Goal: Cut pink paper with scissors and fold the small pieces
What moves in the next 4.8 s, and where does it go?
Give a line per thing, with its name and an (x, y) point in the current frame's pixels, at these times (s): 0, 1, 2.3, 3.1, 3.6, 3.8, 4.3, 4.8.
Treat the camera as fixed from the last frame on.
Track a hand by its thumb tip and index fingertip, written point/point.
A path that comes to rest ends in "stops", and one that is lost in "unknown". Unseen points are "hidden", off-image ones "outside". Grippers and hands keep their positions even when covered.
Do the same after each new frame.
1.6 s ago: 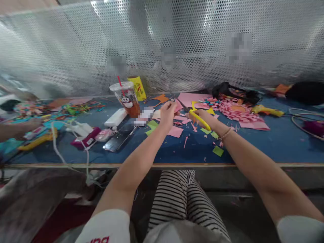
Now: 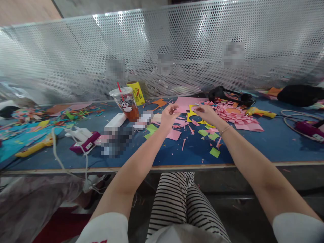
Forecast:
yellow and red handled scissors: (204, 116) (207, 117) (193, 117) (191, 118) (199, 115) (201, 114) (214, 120) (214, 120)
small pink paper piece: (177, 109) (179, 112) (175, 108) (173, 107) (174, 107) (175, 108) (184, 111) (187, 111)
left hand: (180, 114)/(178, 106) (180, 111)/(177, 110) (175, 109)/(173, 108) (174, 107)/(172, 107) (175, 107)/(172, 108) (175, 107)/(172, 108) (183, 110)/(182, 110) (185, 115)/(186, 110)
right hand: (196, 112)/(195, 112) (204, 118)/(206, 115) (189, 119)/(193, 120) (186, 118)/(190, 119) unknown

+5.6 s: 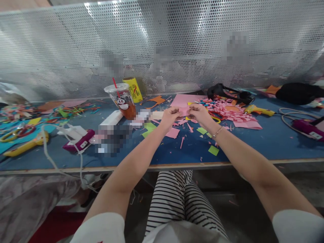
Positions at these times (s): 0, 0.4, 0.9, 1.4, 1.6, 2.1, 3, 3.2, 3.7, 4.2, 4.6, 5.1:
right hand: (187, 113)/(187, 109) (189, 111)/(187, 110) (186, 110)/(187, 107) (186, 110)/(187, 109) (186, 110)/(186, 110) (185, 110)/(186, 111) (185, 112)/(186, 111) (189, 105)/(188, 110) (187, 110)/(187, 110) (187, 110)/(188, 111) (188, 107)/(189, 111) (187, 109)/(188, 112)

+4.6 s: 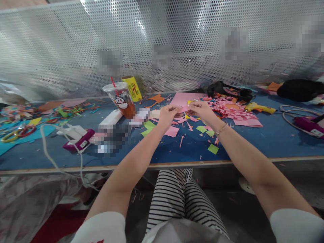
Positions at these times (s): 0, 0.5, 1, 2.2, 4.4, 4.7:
yellow and red handled scissors: (214, 117) (214, 117) (214, 117) (214, 117) (187, 113) hidden
small pink paper piece: (185, 108) (184, 108) (184, 108) (184, 106) (169, 98) (169, 97)
left hand: (183, 108)/(181, 109) (182, 107)/(181, 109) (183, 107)/(181, 109) (183, 106)/(181, 108) (173, 100)/(171, 102) (172, 99)/(171, 102)
right hand: (187, 105)/(188, 109) (186, 108)/(187, 110) (186, 108)/(187, 111) (188, 108)/(185, 108) (181, 116)/(185, 117) unknown

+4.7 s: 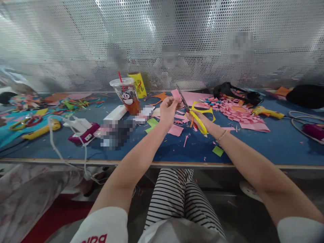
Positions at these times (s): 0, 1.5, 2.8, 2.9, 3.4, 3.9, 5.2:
yellow and red handled scissors: hidden (202, 110) (222, 117) stops
small pink paper piece: (176, 95) (177, 99) (189, 108) (189, 108) (188, 108) (189, 110) (192, 108)
left hand: (180, 97)/(178, 101) (181, 101)/(180, 104) (192, 110)/(189, 113) (192, 110)/(190, 112) (190, 111)/(190, 109) (189, 112)/(189, 107) (189, 108)/(188, 105)

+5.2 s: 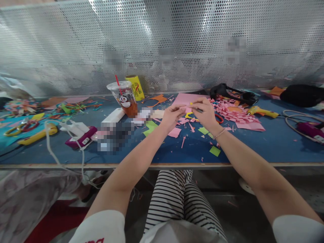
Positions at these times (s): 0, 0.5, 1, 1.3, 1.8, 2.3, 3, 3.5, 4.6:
right hand: (192, 108)/(188, 108) (192, 109)/(186, 108) (193, 110)/(187, 108) (193, 109)/(189, 108) (189, 109)/(191, 100) (188, 114)/(189, 107) (188, 111)/(189, 106) (190, 107)/(193, 102) (189, 109)/(189, 105)

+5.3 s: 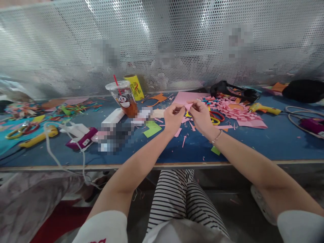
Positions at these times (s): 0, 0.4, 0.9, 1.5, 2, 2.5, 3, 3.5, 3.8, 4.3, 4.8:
right hand: (188, 108)/(188, 103) (189, 108)/(189, 103) (190, 107)/(187, 104) (189, 105)/(189, 105) (188, 107)/(189, 109) (188, 109)/(185, 109) (189, 110)/(184, 110) (190, 111)/(184, 113) (191, 112)/(185, 113) (188, 107)/(188, 109) (189, 108)/(187, 109)

